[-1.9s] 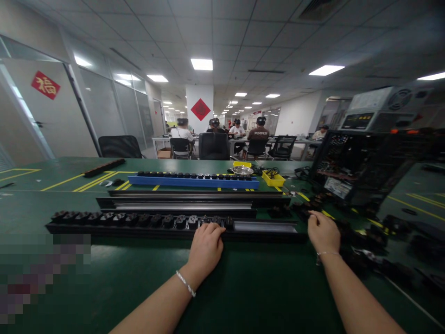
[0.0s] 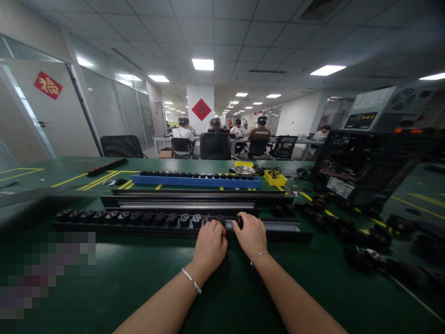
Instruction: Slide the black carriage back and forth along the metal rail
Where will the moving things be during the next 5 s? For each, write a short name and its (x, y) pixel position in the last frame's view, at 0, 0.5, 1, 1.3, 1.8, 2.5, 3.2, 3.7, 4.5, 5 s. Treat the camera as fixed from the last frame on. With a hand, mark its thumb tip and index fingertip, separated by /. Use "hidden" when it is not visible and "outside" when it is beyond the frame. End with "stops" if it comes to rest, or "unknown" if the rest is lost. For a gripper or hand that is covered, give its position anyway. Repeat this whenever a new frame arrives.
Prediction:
black carriage block: (239, 221) (243, 220) (246, 220) (248, 221) (250, 221) (257, 221) (261, 222) (263, 222) (267, 222) (270, 222)
right hand: (236, 221)/(237, 218) (241, 221)/(242, 215) (243, 222)/(244, 214) (246, 222)/(247, 213) (249, 222)/(249, 214) (253, 222)/(257, 216) (257, 223)/(261, 218) (259, 223)/(264, 217) (264, 224)/(268, 218) (266, 224)/(270, 217)

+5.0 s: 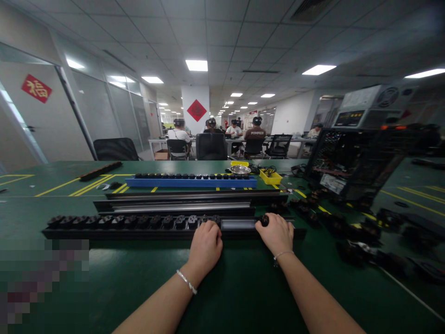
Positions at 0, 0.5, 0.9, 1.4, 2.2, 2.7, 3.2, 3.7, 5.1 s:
black carriage block: (265, 220) (267, 220) (269, 220) (272, 220) (276, 219) (279, 219) (282, 219) (285, 219) (296, 219)
right hand: (261, 222)/(265, 215) (263, 222)/(266, 217) (266, 223)/(269, 215) (268, 222)/(271, 214) (272, 223)/(277, 214) (276, 222)/(281, 214) (277, 221)/(288, 214) (279, 221)/(289, 214) (290, 221)/(294, 214)

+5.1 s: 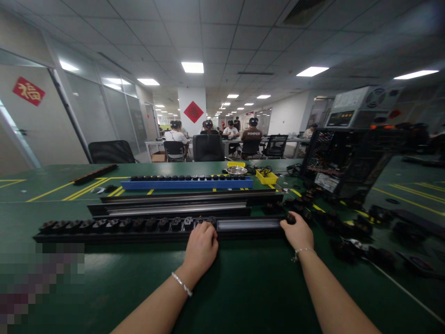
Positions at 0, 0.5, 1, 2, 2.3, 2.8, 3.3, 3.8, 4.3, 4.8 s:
black carriage block: (291, 218) (293, 219) (303, 218) hidden hidden hidden hidden hidden hidden hidden
black carriage block: (212, 221) (212, 221) (212, 221) (212, 221) (212, 222) (215, 222) (218, 222) (221, 222) (223, 222) (225, 222)
left hand: (212, 239)/(216, 239) (211, 238)/(216, 239) (211, 238)/(216, 239) (211, 238)/(214, 227) (216, 248)/(217, 225) (219, 245)/(221, 227) stops
right hand: (284, 219)/(289, 213) (286, 220)/(290, 213) (296, 220)/(300, 215) (293, 216)/(288, 210) (274, 220)/(269, 216) (270, 221)/(270, 215) (271, 221)/(269, 215) (271, 221)/(269, 215) (259, 227)/(254, 220) (244, 241)/(231, 228)

